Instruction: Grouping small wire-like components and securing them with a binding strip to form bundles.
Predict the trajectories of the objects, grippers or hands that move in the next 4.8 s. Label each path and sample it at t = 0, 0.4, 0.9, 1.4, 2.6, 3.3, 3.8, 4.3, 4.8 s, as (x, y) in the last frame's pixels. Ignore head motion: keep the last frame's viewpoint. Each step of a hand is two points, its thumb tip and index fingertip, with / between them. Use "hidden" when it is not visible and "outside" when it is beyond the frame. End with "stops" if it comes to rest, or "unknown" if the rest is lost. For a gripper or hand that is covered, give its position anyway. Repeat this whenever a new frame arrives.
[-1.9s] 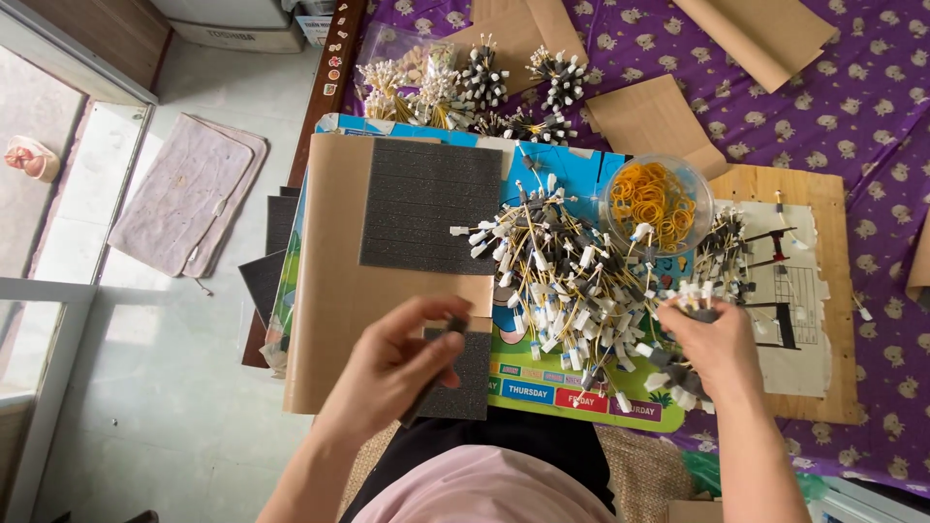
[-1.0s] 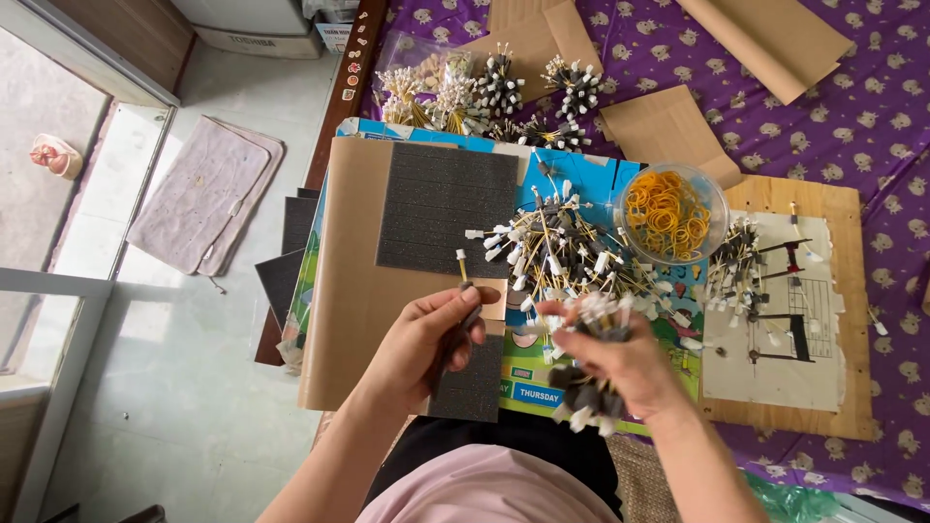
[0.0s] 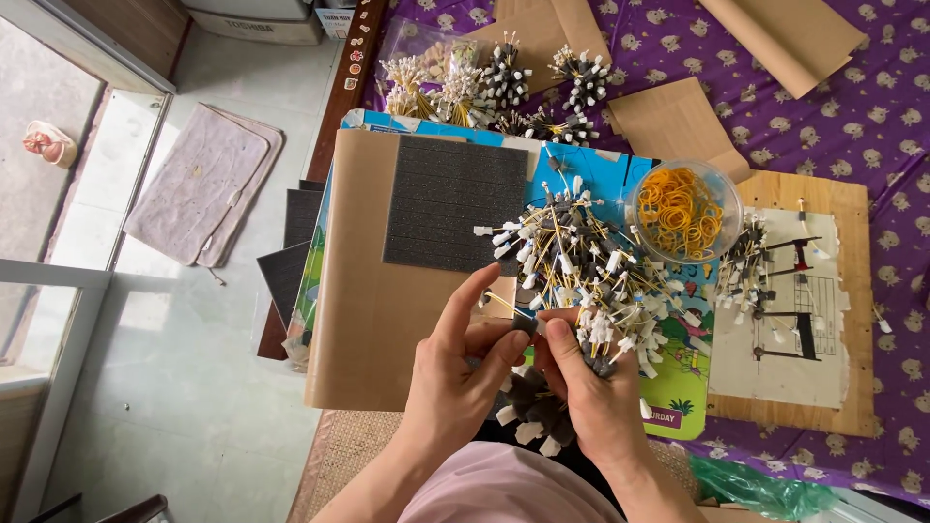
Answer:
bundle of yellow wires with white connectors and foam wraps: (567, 385) (558, 390) (551, 392) (544, 398) (542, 402) (547, 408) (568, 398) (578, 374) (564, 388)
dark gray foam strip: (516, 325) (495, 335) (485, 337) (505, 318) (496, 321) (491, 335) (493, 331) (528, 316) (510, 331)
yellow wire with white connectors: (506, 302) (520, 294) (517, 284) (490, 289) (496, 297) (447, 321) (472, 381) (489, 298) (466, 318)
left hand: (521, 338)/(499, 270) (502, 337)/(485, 259) (487, 345)/(491, 346) (504, 324)/(501, 340) (502, 321)/(496, 340) (478, 324)/(486, 311) (477, 308)/(480, 256) (509, 361)/(531, 346) (508, 365)/(506, 278)
right hand: (552, 327)/(541, 321) (546, 323)/(533, 310) (544, 326)/(530, 307) (539, 327)/(515, 319) (527, 335)/(502, 323) (531, 344)/(512, 337) (530, 353)/(528, 356) (561, 315)/(561, 318) (540, 346)/(539, 340)

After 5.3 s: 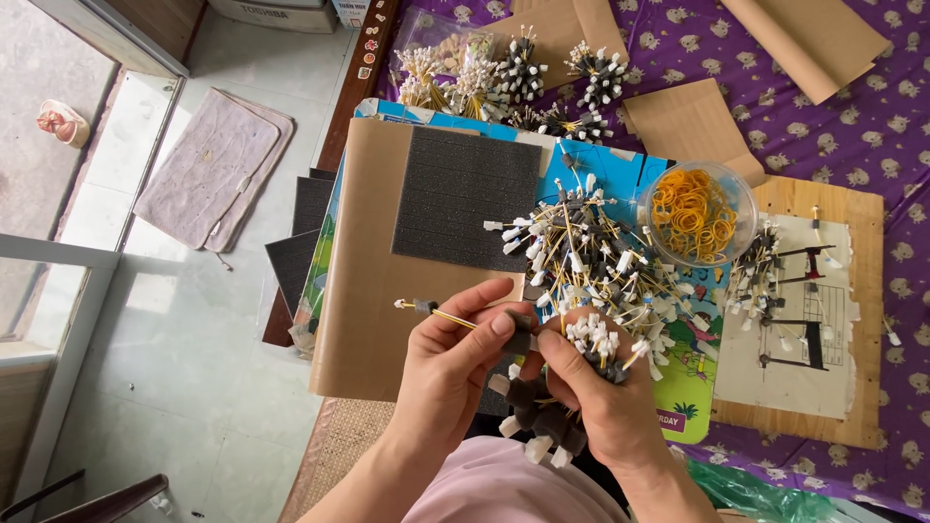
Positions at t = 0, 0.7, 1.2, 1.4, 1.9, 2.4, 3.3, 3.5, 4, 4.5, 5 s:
bundle of yellow wires with white connectors and foam wraps: (567, 392) (570, 386) (586, 392) (573, 394) (564, 415) (533, 403) (664, 445) (707, 378) (716, 382) (695, 383) (711, 417)
yellow wire with white connectors: (456, 320) (521, 349) hidden hidden hidden hidden hidden hidden hidden hidden hidden
dark gray foam strip: hidden hidden hidden hidden hidden (500, 336) (538, 352) (590, 373) (617, 414) (581, 405) (574, 384)
left hand: (504, 322)/(509, 285) (547, 386)/(528, 381) (525, 345)/(515, 368) (556, 373)/(542, 379) (513, 346)/(516, 318) (505, 336)/(507, 329) (534, 356)/(535, 350) (588, 387)/(593, 372) (634, 409)/(623, 387) (598, 404)/(589, 383) (589, 386)/(581, 370)
right hand: (544, 338)/(545, 338) (552, 329)/(530, 298) (590, 353)/(564, 326) (566, 358)/(557, 355) (537, 379)/(543, 378) (508, 369)/(515, 371) (651, 401)/(648, 404) (681, 339)/(688, 351) (687, 341)/(699, 359) (675, 356)/(692, 351) (678, 385)/(688, 403)

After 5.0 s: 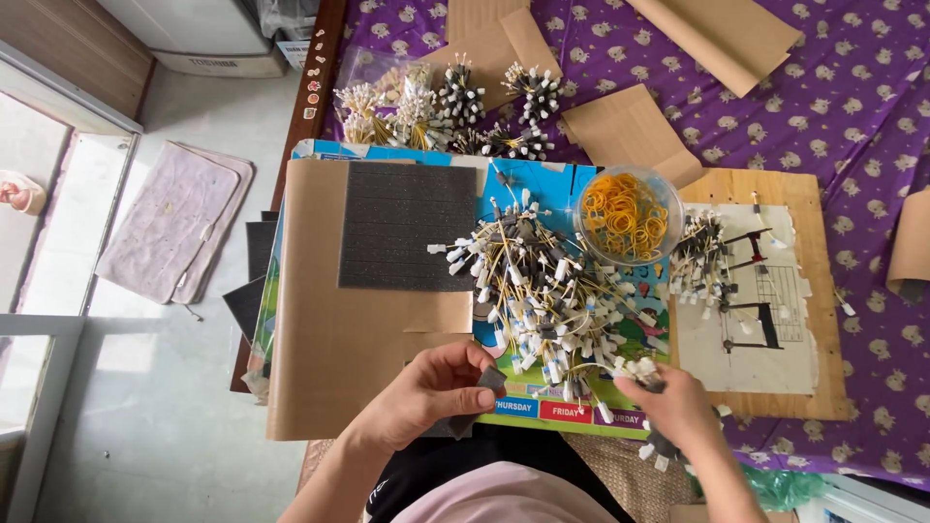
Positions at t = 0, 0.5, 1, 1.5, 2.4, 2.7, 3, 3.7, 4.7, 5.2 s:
bundle of yellow wires with white connectors and foam wraps: (651, 411) (606, 450) (590, 444) (578, 434) (574, 443) (569, 447) (570, 446) (573, 407) (566, 433) (561, 432)
dark gray foam strip: (478, 400) (546, 401) (535, 382) (519, 370) (506, 382) (502, 379) (478, 383) (522, 366) (495, 372) (483, 382)
yellow wire with white connectors: hidden (496, 350) (488, 341) (487, 323) (447, 384) (443, 405) (456, 431) (477, 329) (436, 383) (421, 390)
left hand: (492, 399)/(486, 384) (552, 414)/(543, 402) (541, 394)/(528, 398) (532, 373)/(519, 381) (516, 374)/(537, 374) (494, 371)/(515, 330) (445, 333)/(490, 328) (517, 422)/(531, 392) (509, 399)/(512, 357) (503, 395)/(492, 392)
right hand: (616, 384)/(630, 400) (595, 380)/(571, 382) (573, 376)/(542, 373) (547, 383)/(542, 366) (546, 384)/(542, 384) (545, 391)/(537, 388) (534, 397)/(533, 393) (561, 349)/(561, 346) (534, 365)/(532, 368) (516, 391)/(521, 376)

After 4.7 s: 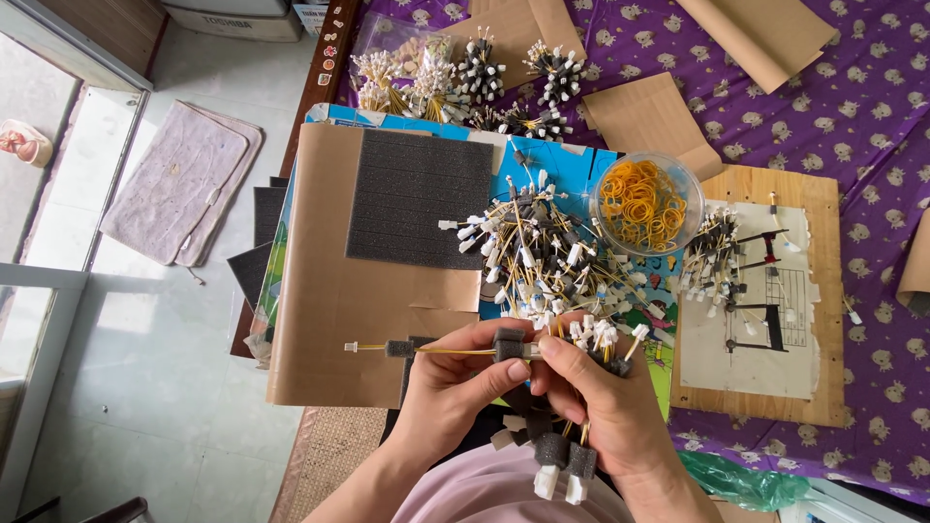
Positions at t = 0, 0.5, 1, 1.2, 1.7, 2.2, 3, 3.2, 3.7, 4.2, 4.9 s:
bundle of yellow wires with white connectors and foam wraps: (577, 410) (572, 408) (569, 402) (573, 393) (527, 414) (505, 398) (649, 316) (643, 345) (590, 402) (583, 390) (575, 390)
dark gray foam strip: (509, 344) (495, 354) (485, 361) hidden hidden hidden hidden hidden hidden hidden hidden
yellow wire with white connectors: (448, 352) (432, 357) (434, 313) (524, 361) hidden hidden hidden hidden hidden hidden hidden
dark gray foam strip: hidden hidden hidden hidden hidden (445, 355) (435, 330) (458, 371) (513, 337) (459, 344) (517, 330)
yellow wire with white connectors: hidden hidden hidden hidden hidden hidden hidden hidden hidden (498, 342) (506, 298)
left hand: (522, 372)/(526, 331) (516, 368)/(504, 364) (522, 361)/(482, 377) (542, 410)/(476, 413) (463, 366)/(464, 330) (459, 369)/(442, 348) (435, 347)/(439, 301) (457, 389)/(466, 369) (515, 352)/(507, 340) (497, 350)/(495, 338) (515, 343)/(507, 328)
right hand: (549, 340)/(546, 344) (529, 365)/(534, 351) (523, 368)/(531, 359) (547, 332)/(523, 317) (502, 401)/(494, 375) (496, 389)/(474, 354) (613, 305)/(600, 290) (605, 322)/(601, 307) (561, 365)/(552, 347) (561, 332)/(543, 325) (535, 353)/(551, 342)

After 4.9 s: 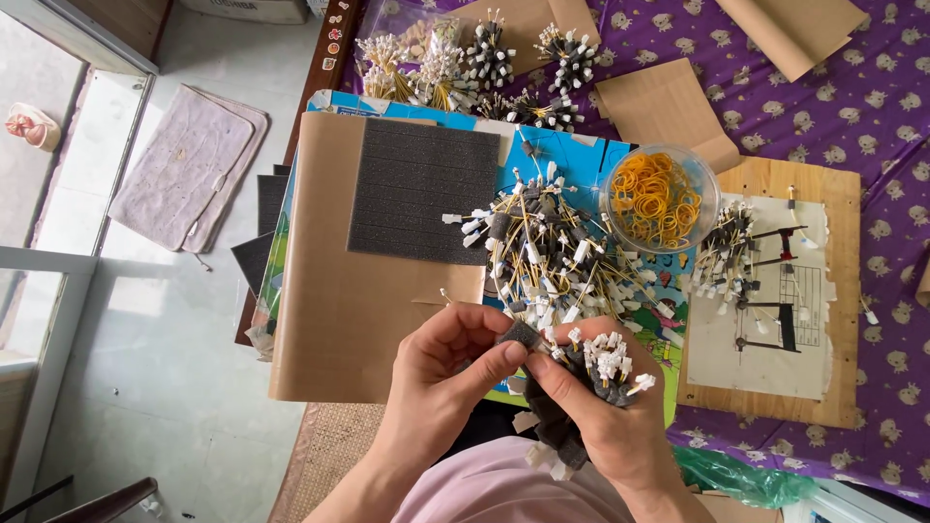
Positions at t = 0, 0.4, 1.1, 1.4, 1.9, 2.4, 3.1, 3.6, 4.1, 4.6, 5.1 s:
bundle of yellow wires with white connectors and foam wraps: (578, 401) (574, 402) (591, 420) (591, 397) (591, 395) (583, 396) (572, 398) (536, 415) (525, 411) (519, 358) (525, 351)
dark gray foam strip: (519, 337) (516, 336) (502, 344) (538, 368) (533, 317) (516, 347) (529, 427) hidden hidden hidden hidden
yellow wire with white connectors: (509, 302) (498, 299) (456, 395) (477, 397) (466, 298) (446, 351) (531, 363) hidden hidden hidden hidden
dark gray foam strip: hidden hidden hidden hidden hidden hidden hidden hidden (460, 376) (346, 308) (423, 349)
left hand: (517, 351)/(508, 334) (521, 347)/(518, 319) (478, 320)/(516, 289) (523, 384)/(530, 362) (532, 375)/(544, 310) (525, 376)/(540, 318) (533, 408)/(486, 423) (467, 363)/(469, 338) (473, 374)/(467, 366) (330, 303)/(323, 274) (461, 359)/(465, 311)
right hand: (538, 360)/(554, 350) (537, 361)/(551, 352) (546, 387)/(544, 371) (552, 356)/(568, 355) (555, 355)/(568, 342) (541, 356)/(547, 340) (546, 333)/(530, 315) (496, 415)/(491, 373) (526, 424)/(507, 426) (474, 367)/(467, 364) (474, 332)/(486, 324)

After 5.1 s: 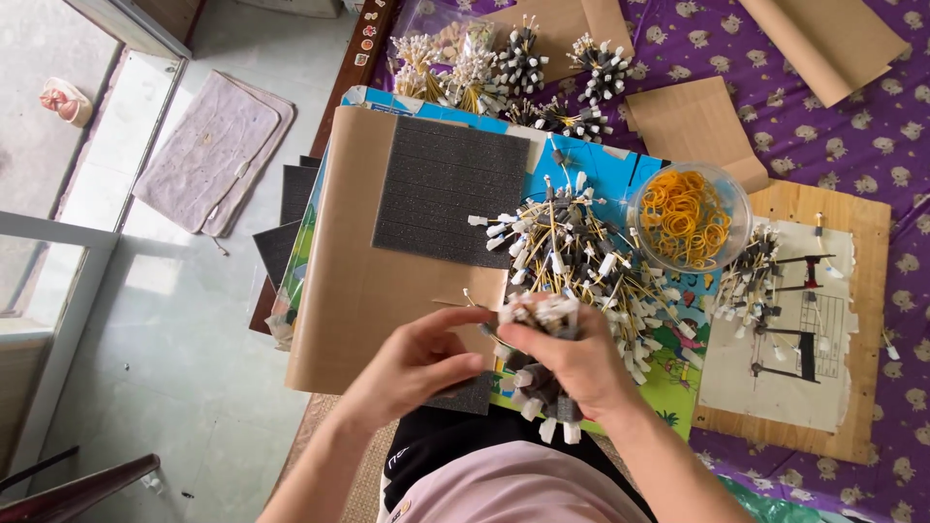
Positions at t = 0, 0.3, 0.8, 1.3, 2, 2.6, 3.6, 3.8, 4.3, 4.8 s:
bundle of yellow wires with white connectors and foam wraps: (546, 363) (594, 376) (580, 388) (556, 402) (567, 395) (577, 421) (578, 402) stops
dark gray foam strip: (443, 353) (467, 354) (513, 346) (526, 333) (505, 327) (496, 333) (531, 329) (532, 317) (523, 343) (533, 409)
yellow wire with white connectors: hidden (474, 380) (490, 316) (472, 298) (473, 298) (447, 380) (489, 284) (471, 305) (456, 340) (526, 353)
left hand: (481, 367)/(487, 319) (502, 359)/(491, 374) (523, 368)/(524, 306) (523, 344)/(494, 314) (518, 342)/(502, 350) (478, 301)/(518, 294) (507, 376)/(537, 341) (520, 370)/(532, 335) (525, 370)/(526, 324) (534, 390)/(487, 417)
right hand: (496, 341)/(507, 333) (573, 336)/(569, 322) (558, 326)/(552, 332) (549, 340)/(542, 339) (535, 338)/(538, 332) (530, 370)/(540, 380) (568, 327)/(568, 357) (562, 341)/(562, 370) (550, 342)/(561, 344) (556, 335)/(540, 319)

